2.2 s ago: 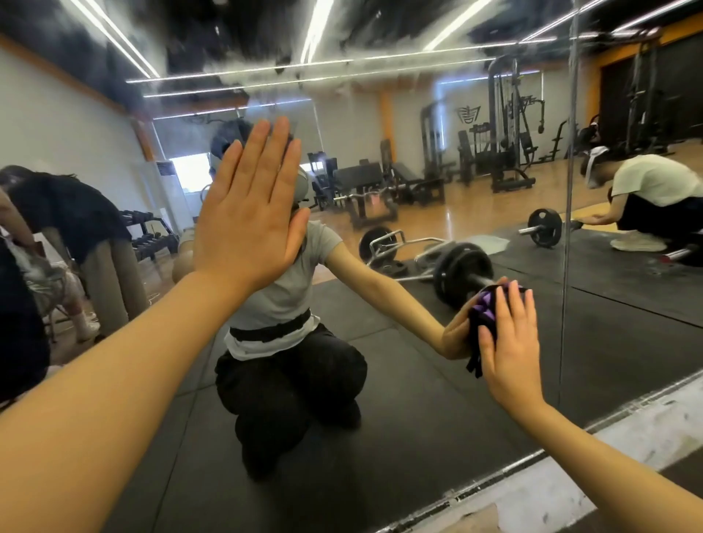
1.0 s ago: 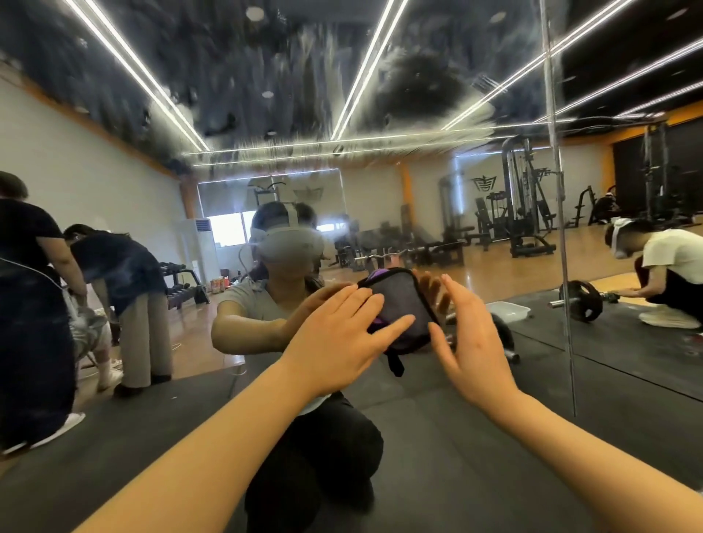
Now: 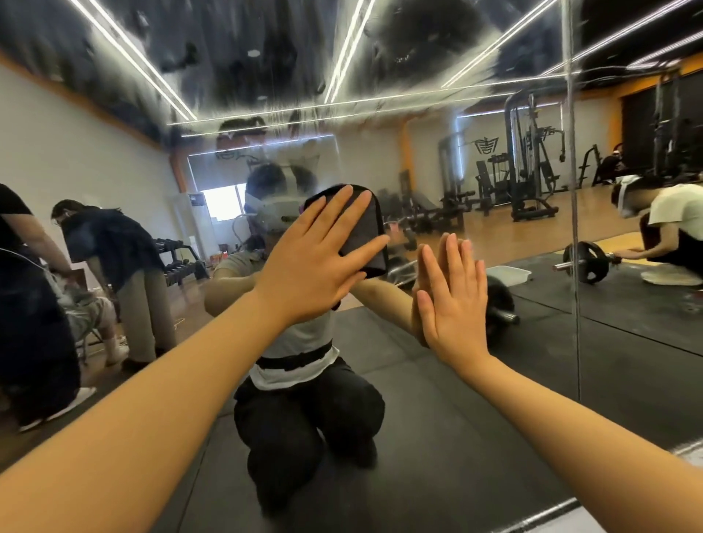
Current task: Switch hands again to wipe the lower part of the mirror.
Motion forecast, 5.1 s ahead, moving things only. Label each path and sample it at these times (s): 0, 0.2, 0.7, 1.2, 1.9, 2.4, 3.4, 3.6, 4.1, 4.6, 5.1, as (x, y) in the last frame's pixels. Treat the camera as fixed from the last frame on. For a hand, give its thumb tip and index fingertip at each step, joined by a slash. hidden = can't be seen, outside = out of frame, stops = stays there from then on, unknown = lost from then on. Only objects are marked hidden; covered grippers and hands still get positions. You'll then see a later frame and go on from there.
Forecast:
gray and purple cleaning mitt: (347, 231) (352, 285) (342, 257) (349, 326) (312, 250) (317, 379) (265, 389) (246, 361) (208, 302) (199, 295) (234, 392)
left hand: (365, 265)/(380, 224) (370, 316)/(388, 280) (357, 288)/(372, 243) (367, 359)/(385, 317) (333, 281)/(339, 235) (329, 415)/(350, 370) (278, 421)/(299, 378) (265, 387)/(280, 343) (233, 329)/(239, 282) (221, 321)/(229, 273) (250, 429)/(270, 382)
right hand: (423, 282)/(432, 242) (422, 282)/(433, 242) (422, 282)/(433, 241) (422, 282)/(433, 242) (422, 283)/(433, 242) (424, 284)/(433, 242) (325, 325)/(331, 280) stops

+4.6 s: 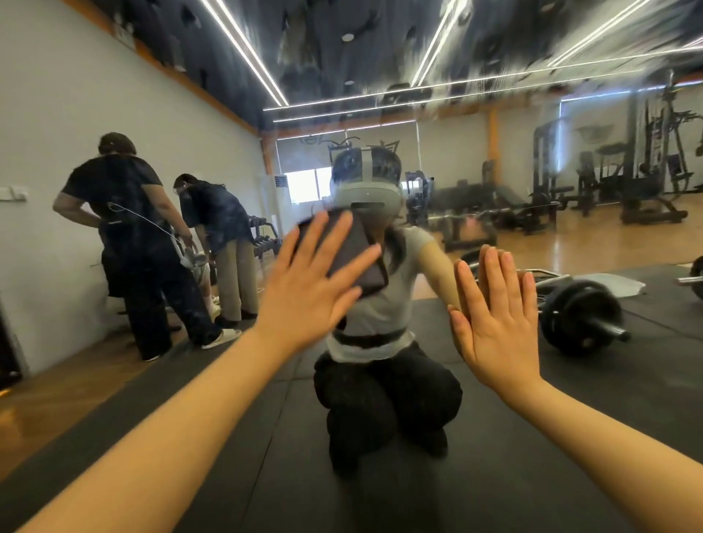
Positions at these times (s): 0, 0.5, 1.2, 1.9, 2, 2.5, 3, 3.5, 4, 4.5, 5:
gray and purple cleaning mitt: (343, 255) (356, 350) (337, 293) (311, 238) (309, 239) (295, 348) (280, 288) (280, 333) (266, 340) (233, 268) (229, 360)
left hand: (358, 281)/(372, 237) (369, 387)/(392, 347) (356, 327)/(365, 280) (333, 267)/(336, 217) (330, 266)/(334, 217) (314, 376)/(324, 335) (302, 310)/(300, 267) (303, 350)/(304, 310) (289, 355)/(280, 316) (259, 279)/(239, 240) (256, 373)/(232, 334)
right hand: (454, 302)/(467, 255) (456, 303)/(468, 257) (456, 303)/(471, 257) (457, 301)/(470, 255) (450, 304)/(462, 256) (366, 330)/(374, 284) stops

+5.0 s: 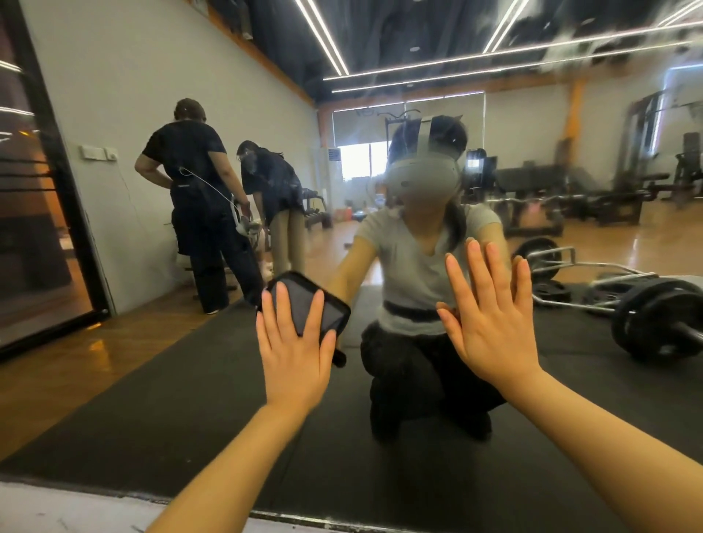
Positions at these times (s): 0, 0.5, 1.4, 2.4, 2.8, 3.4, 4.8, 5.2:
gray and purple cleaning mitt: (305, 310) (259, 244) (269, 337) (257, 316) (257, 317) (239, 322) (164, 278) (159, 211)
left hand: (329, 325)/(309, 286) (288, 253)/(262, 215) (292, 351)/(273, 315) (277, 327)/(260, 296) (285, 338)/(259, 290) (263, 352)/(252, 301) (178, 299)/(188, 263) (178, 231)/(172, 182)
right hand: (440, 297)/(455, 250) (385, 317)/(386, 264) (332, 311)/(332, 267) (324, 318)/(328, 268) (322, 325)/(327, 268) (319, 330)/(332, 270) (232, 277)/(239, 233) (231, 276)/(241, 233)

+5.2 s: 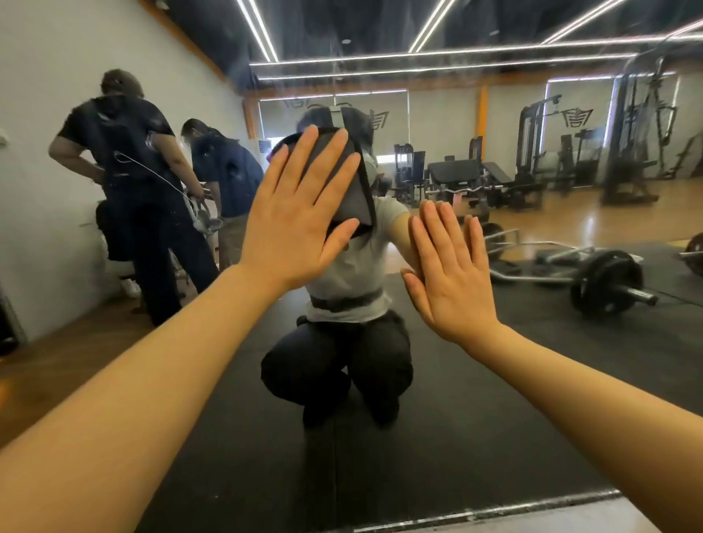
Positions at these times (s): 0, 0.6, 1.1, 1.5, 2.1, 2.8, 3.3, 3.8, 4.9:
gray and purple cleaning mitt: (326, 185) (348, 337) (291, 218) (305, 325) (264, 284) (191, 219) (227, 358) (197, 223) (220, 354)
left hand: (354, 210)/(348, 147) (359, 360)/(385, 324) (312, 238)/(309, 181) (321, 348)/(337, 302) (285, 305)/(282, 251) (209, 232)/(189, 178) (253, 371)/(231, 331) (217, 234)/(190, 187) (247, 372)/(209, 329)
right hand: (405, 261)/(420, 210) (405, 261)/(419, 210) (405, 263)/(419, 210) (405, 263)/(419, 211) (402, 264)/(415, 212) (325, 294)/(334, 244) (324, 295)/(335, 244) (324, 294)/(334, 244) (317, 304)/(329, 246)

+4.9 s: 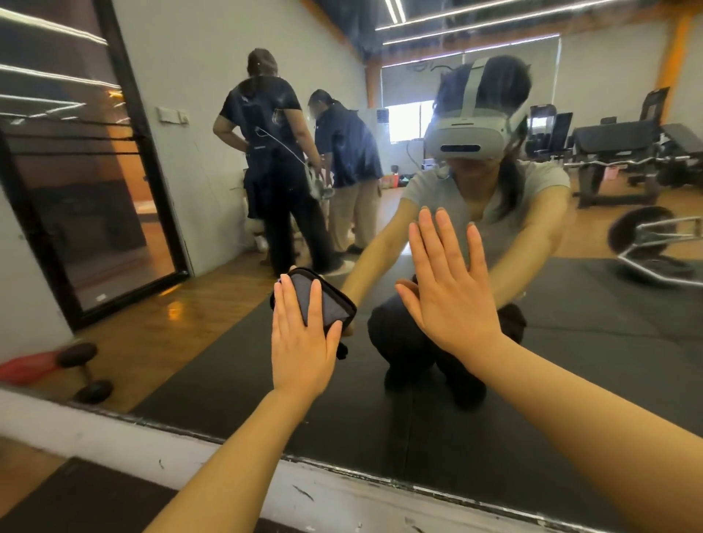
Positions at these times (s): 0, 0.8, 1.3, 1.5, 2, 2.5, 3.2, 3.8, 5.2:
gray and purple cleaning mitt: (315, 303) (309, 304) (275, 293) (248, 282) (223, 279) (217, 207) (245, 248) (203, 194) (183, 230)
left hand: (335, 323)/(308, 281) (328, 326)/(315, 279) (278, 320)/(290, 284) (251, 310)/(257, 270) (231, 307)/(234, 265) (229, 217)/(233, 175) (256, 267)/(264, 227) (217, 206)/(201, 154) (198, 242)/(187, 196)
right hand: (401, 272)/(418, 217) (399, 272)/(421, 218) (375, 277)/(410, 226) (315, 286)/(330, 234) (289, 255)/(306, 207) (293, 256)/(309, 213) stops

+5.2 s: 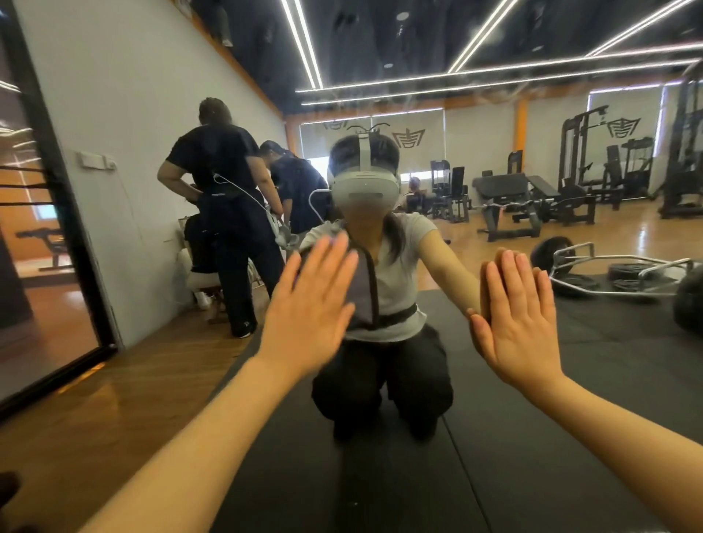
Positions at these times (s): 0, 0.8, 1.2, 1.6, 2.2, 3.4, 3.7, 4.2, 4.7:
gray and purple cleaning mitt: (336, 286) (286, 322) (249, 264) (264, 370) (227, 295) (244, 351) (238, 352) (189, 335) (125, 274)
left hand: (350, 300)/(350, 245) (300, 334)/(286, 284) (273, 282)/(244, 230) (291, 379)/(258, 342) (250, 301)/(210, 262) (261, 356)/(229, 312) (253, 366)/(231, 318) (187, 364)/(200, 320) (128, 297)/(136, 258)
right hand: (473, 304)/(495, 257) (371, 326)/(373, 274) (348, 324)/(360, 274) (340, 329)/(357, 276) (340, 331)/(357, 276) (343, 359)/(348, 293) (343, 359)/(349, 293) (295, 340)/(328, 287) (213, 356)/(240, 303)

